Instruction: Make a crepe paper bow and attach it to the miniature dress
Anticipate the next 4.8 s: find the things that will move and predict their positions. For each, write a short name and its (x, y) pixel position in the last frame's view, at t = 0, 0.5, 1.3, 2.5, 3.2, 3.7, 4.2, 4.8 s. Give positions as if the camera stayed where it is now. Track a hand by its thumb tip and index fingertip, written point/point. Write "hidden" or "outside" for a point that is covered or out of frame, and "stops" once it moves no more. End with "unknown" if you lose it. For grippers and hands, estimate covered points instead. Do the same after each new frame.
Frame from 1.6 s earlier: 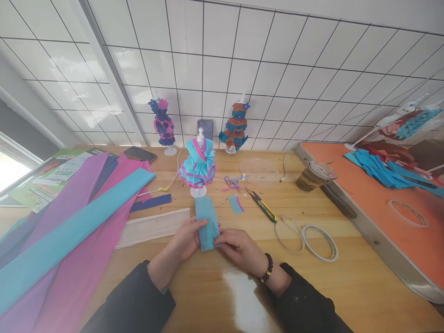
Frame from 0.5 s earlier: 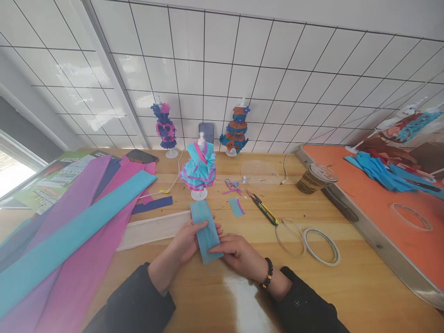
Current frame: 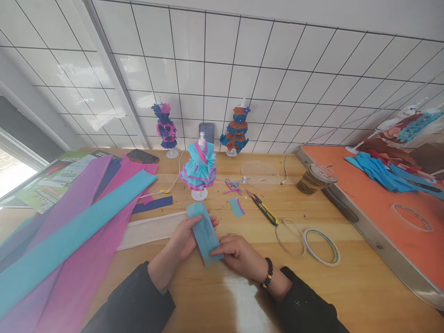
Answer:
light blue crepe paper rectangle: (205, 235) (203, 237) (204, 235) (209, 241) (224, 237) (222, 243) stops
thin magenta strip: hidden hidden hidden hidden (234, 185) (223, 228) (223, 238) (223, 242)
left hand: (203, 216)/(209, 211) (200, 213)/(208, 211) (201, 211)/(210, 211) (202, 216)/(203, 216) (212, 227)/(209, 214) (213, 232)/(215, 213) (216, 236)/(217, 242) (212, 239)/(206, 243)
right hand: (220, 252)/(207, 259) (229, 246)/(220, 256) (229, 224)/(227, 226) (245, 182)/(239, 178) (239, 190)/(237, 191) (230, 231)/(228, 234) (231, 240)/(230, 235) (238, 242)/(235, 235)

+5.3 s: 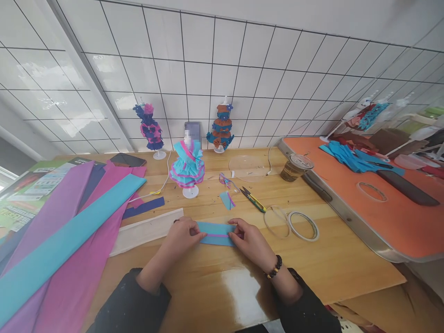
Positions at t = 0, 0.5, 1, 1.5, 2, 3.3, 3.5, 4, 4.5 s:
thin magenta strip: (217, 235) (216, 235) (216, 235) (214, 235) (213, 235) (229, 237) (230, 237) (230, 237) (222, 236)
left hand: (206, 234)/(199, 238) (205, 233)/(199, 238) (202, 232)/(197, 236) (195, 230)/(193, 235) (196, 224)/(194, 220) (226, 252)/(229, 239) (227, 250)/(229, 238) (226, 249)/(230, 238) (215, 234)/(215, 218)

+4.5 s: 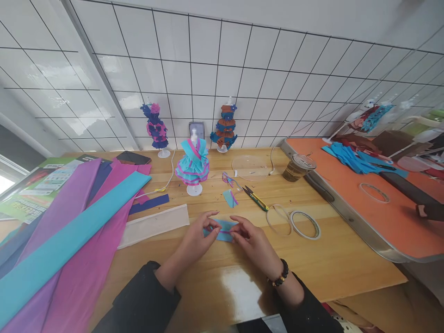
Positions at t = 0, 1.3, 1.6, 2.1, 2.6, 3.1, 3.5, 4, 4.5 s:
thin magenta strip: (225, 232) (213, 230) (209, 232) (196, 230) stops
left hand: (219, 229)/(219, 215) (208, 226)/(212, 207) (202, 219)/(204, 201) (193, 217)/(196, 202) (196, 222)/(198, 207) (200, 225)/(200, 209) (199, 224)/(200, 210) (199, 224)/(200, 210) (196, 221)/(199, 209)
right hand: (235, 233)/(230, 219) (222, 228)/(217, 216) (218, 228)/(213, 216) (208, 229)/(204, 215) (207, 228)/(203, 215) (206, 227)/(202, 217) (211, 229)/(205, 225) (206, 240)/(201, 229) (206, 240)/(203, 230)

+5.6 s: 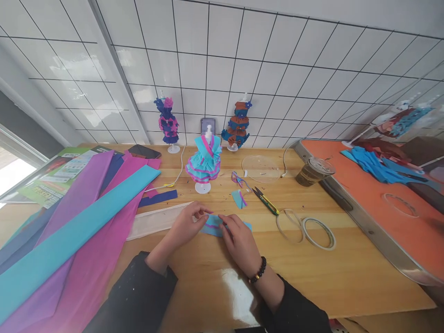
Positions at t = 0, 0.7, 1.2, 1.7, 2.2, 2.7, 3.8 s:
light blue crepe paper rectangle: (218, 225) (218, 225) (218, 225) (218, 225) (229, 234) (228, 242) (230, 236)
thin magenta strip: (214, 226) (214, 226) (214, 226) (214, 226) (225, 234) (225, 240) (228, 236)
left hand: (206, 216)/(211, 213) (206, 212)/(210, 207) (206, 213)/(208, 202) (205, 211)/(207, 202) (206, 211)/(207, 202) (205, 211)/(207, 202) (217, 217)/(212, 199)
right hand: (222, 227)/(217, 217) (237, 215)/(232, 217) (266, 215)/(264, 203) (261, 213)/(260, 203) (239, 229)/(235, 211) (238, 234)/(234, 208) (233, 235)/(229, 213)

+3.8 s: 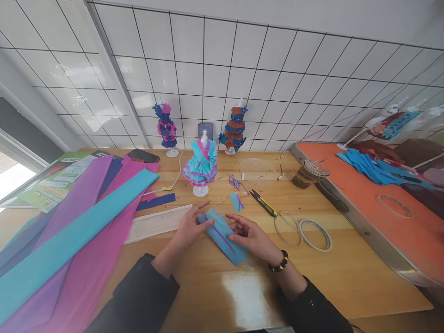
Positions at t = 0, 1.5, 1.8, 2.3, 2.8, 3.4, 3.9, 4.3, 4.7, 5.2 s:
light blue crepe paper rectangle: (223, 237) (233, 192) (237, 193) (235, 193) (238, 189) (237, 187) (237, 188) (238, 189) stops
thin magenta strip: (222, 237) (229, 191) (231, 193) (228, 194) (233, 191) stops
left hand: (214, 220)/(210, 202) (232, 215)/(228, 198) (228, 208)/(227, 196) (228, 210)/(228, 202) (222, 206)/(223, 193) (231, 214)/(232, 214) (231, 212)/(230, 213) (232, 211)/(227, 210) stops
right hand: (229, 237)/(226, 216) (234, 215)/(234, 200) (235, 213)/(236, 201) (232, 225)/(226, 216) (239, 215)/(234, 211) (237, 216)/(235, 212) (236, 213)/(234, 214) (235, 213)/(234, 213) (236, 213)/(235, 214) (236, 213)/(237, 211)

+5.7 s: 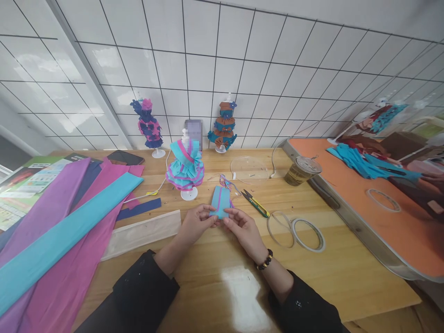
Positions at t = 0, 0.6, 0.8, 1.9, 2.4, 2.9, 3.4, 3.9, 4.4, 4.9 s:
left hand: (220, 217)/(216, 212) (220, 217)/(218, 206) (219, 216)/(218, 206) (221, 222)/(222, 215) (220, 221)/(223, 217) (221, 222)/(222, 217) (219, 220)/(222, 219) (220, 220)/(220, 218) stops

